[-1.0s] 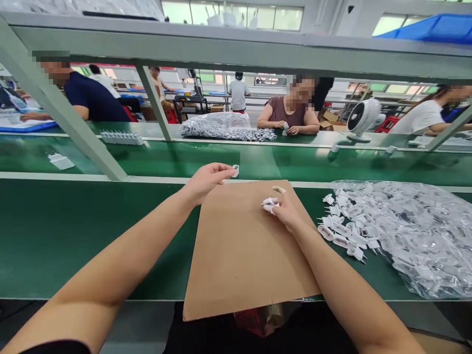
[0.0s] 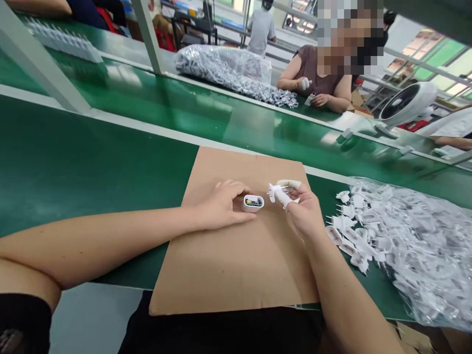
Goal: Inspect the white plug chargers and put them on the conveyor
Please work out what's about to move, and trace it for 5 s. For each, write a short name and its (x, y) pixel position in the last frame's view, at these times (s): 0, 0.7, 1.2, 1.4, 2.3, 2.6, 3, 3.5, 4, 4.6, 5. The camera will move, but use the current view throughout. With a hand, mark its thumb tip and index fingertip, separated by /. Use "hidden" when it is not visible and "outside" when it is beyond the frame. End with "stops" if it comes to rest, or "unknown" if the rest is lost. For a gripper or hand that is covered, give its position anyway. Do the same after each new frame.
white charger body: (253, 204) (244, 208) (244, 207) (243, 208) (241, 208) (239, 196) (238, 199) (237, 204) (235, 204) (229, 205) (228, 205)
white two-pin plug cap: (277, 193) (226, 199) (226, 199) (225, 200) (229, 202) (231, 187) (225, 184) (225, 186) (220, 192) (214, 196) (214, 196)
left hand: (257, 217)/(254, 201) (257, 219)/(253, 213) (257, 221)/(255, 212) (257, 220)/(254, 213) (257, 219)/(252, 214) (255, 205)/(249, 205) (252, 204)/(255, 204) (246, 192)/(259, 217) (240, 199)/(251, 211) (247, 204)/(246, 211) (250, 207)/(245, 210)
right hand: (274, 192)/(276, 183) (265, 213)/(262, 187) (265, 209)/(259, 197) (263, 209)/(257, 197) (270, 213)/(258, 204) (259, 204)/(261, 181) (258, 216)/(261, 192) (260, 216)/(261, 194) (256, 214)/(256, 192) (260, 211)/(262, 200) (262, 212)/(262, 200)

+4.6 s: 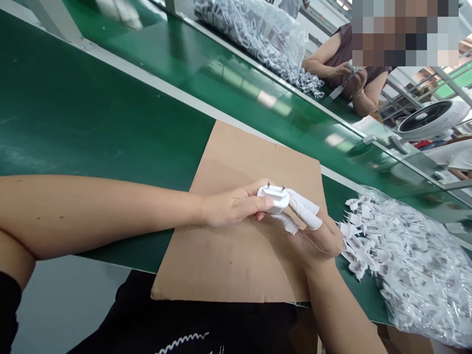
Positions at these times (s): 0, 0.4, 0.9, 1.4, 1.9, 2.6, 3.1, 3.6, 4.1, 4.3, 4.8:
white charger body: (272, 203) (273, 203) (271, 206) (270, 204) (272, 215) (289, 157) (244, 90) (226, 78) stops
white two-pin plug cap: (274, 194) (275, 193) (272, 197) (272, 203) (273, 227) (296, 149) (247, 77) (227, 65) stops
left hand: (277, 200)/(269, 205) (280, 204)/(269, 205) (278, 229)/(271, 208) (278, 223)/(279, 204) (272, 220)/(285, 202) (269, 165)/(258, 160) (245, 100)/(235, 86) (285, 197)/(287, 184) (289, 195)/(294, 187) (292, 200)/(296, 192) (294, 205)/(300, 200)
right hand: (281, 207)/(298, 200) (283, 209)/(297, 199) (279, 212)/(284, 197) (283, 210)/(293, 197) (285, 209)/(294, 203) (299, 190)/(316, 179) (296, 193)/(310, 182) (296, 190)/(287, 179) (317, 183)/(287, 191) (330, 181)/(286, 196) (342, 185)/(282, 210)

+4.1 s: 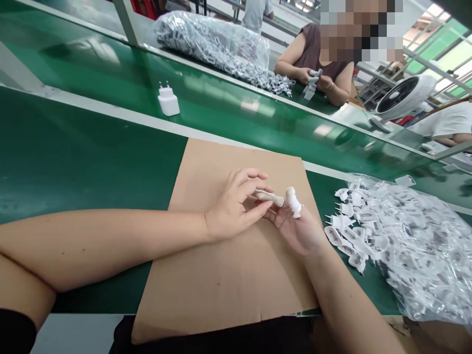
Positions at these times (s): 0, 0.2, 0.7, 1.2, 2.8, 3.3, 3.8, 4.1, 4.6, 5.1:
white two-pin plug cap: hidden hidden hidden hidden hidden hidden (311, 176) (279, 186) (279, 196) (276, 205)
left hand: (268, 202)/(271, 193) (272, 206)/(275, 197) (275, 211)/(280, 205) (273, 210)/(279, 207) (269, 210)/(274, 205) (261, 199)/(265, 187) (257, 198)/(264, 185) (259, 191)/(263, 176) (267, 192)/(266, 195) (275, 200)/(270, 208)
right hand: (290, 185)/(263, 199) (302, 181)/(261, 204) (314, 184)/(258, 220) (323, 182)/(262, 221) (310, 189)/(270, 216) (316, 185)/(315, 179) (308, 185)/(311, 170) (283, 187)/(279, 176) (288, 190)/(277, 192) (282, 198)/(278, 205)

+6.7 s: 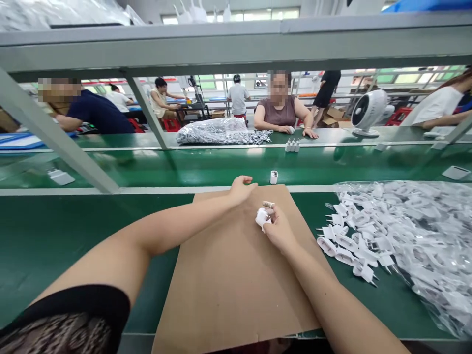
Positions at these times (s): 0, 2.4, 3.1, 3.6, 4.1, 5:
white charger body: (274, 177) hidden hidden (227, 233) stops
white two-pin plug cap: hidden hidden hidden (256, 218) (241, 227) (238, 232)

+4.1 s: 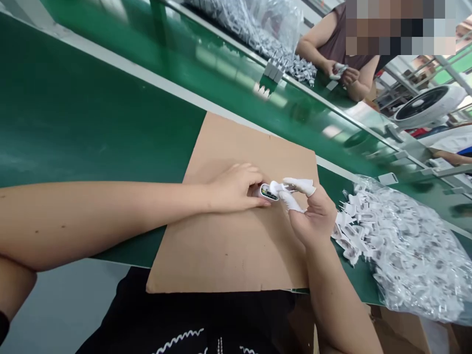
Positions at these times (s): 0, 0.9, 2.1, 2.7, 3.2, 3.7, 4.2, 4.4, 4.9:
white charger body: (267, 193) (259, 192) (255, 191) (275, 189) (274, 191) (275, 187) (281, 184) (285, 194) (269, 200)
white two-pin plug cap: (277, 188) (265, 190) (262, 191) (275, 200) (271, 201) (271, 189) (279, 182) (283, 182) (294, 182)
left hand: (271, 205)/(262, 195) (271, 205)/(262, 196) (270, 202)/(261, 196) (265, 189)/(279, 180) (268, 192)/(286, 181) (269, 199)/(277, 182) (277, 177)/(291, 193) (276, 187)/(293, 174) (280, 178)/(272, 197)
right hand: (284, 192)/(284, 180) (277, 193)/(273, 184) (273, 191)/(278, 170) (278, 195)/(281, 177) (280, 194)/(285, 179) (278, 196)/(281, 179) (279, 197)/(288, 171) (273, 200)/(287, 173) (266, 204)/(271, 184)

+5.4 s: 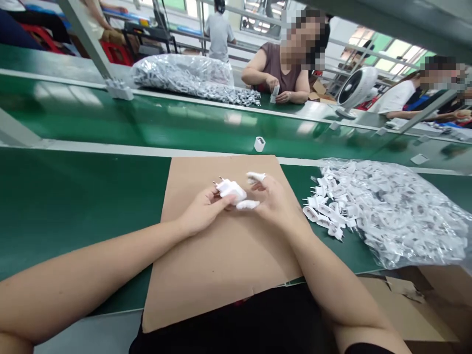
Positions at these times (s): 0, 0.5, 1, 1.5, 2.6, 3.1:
white charger body: (235, 193) (196, 133) (179, 136) stops
white two-pin plug cap: (223, 187) (193, 126) (177, 127) (177, 127) hidden hidden
white charger body: (260, 144) (260, 144) (240, 142) hidden (225, 206) (222, 206)
white two-pin plug cap: hidden hidden (301, 176) (274, 175) (228, 203) (231, 202)
left hand: (239, 196)/(238, 194) (203, 140)/(197, 138) (235, 144)/(224, 130) unknown
right hand: (242, 195)/(248, 179) (314, 188)/(313, 179) (304, 181)/(298, 169) (275, 178)/(276, 174) (238, 202)/(230, 195) (242, 201)/(236, 199)

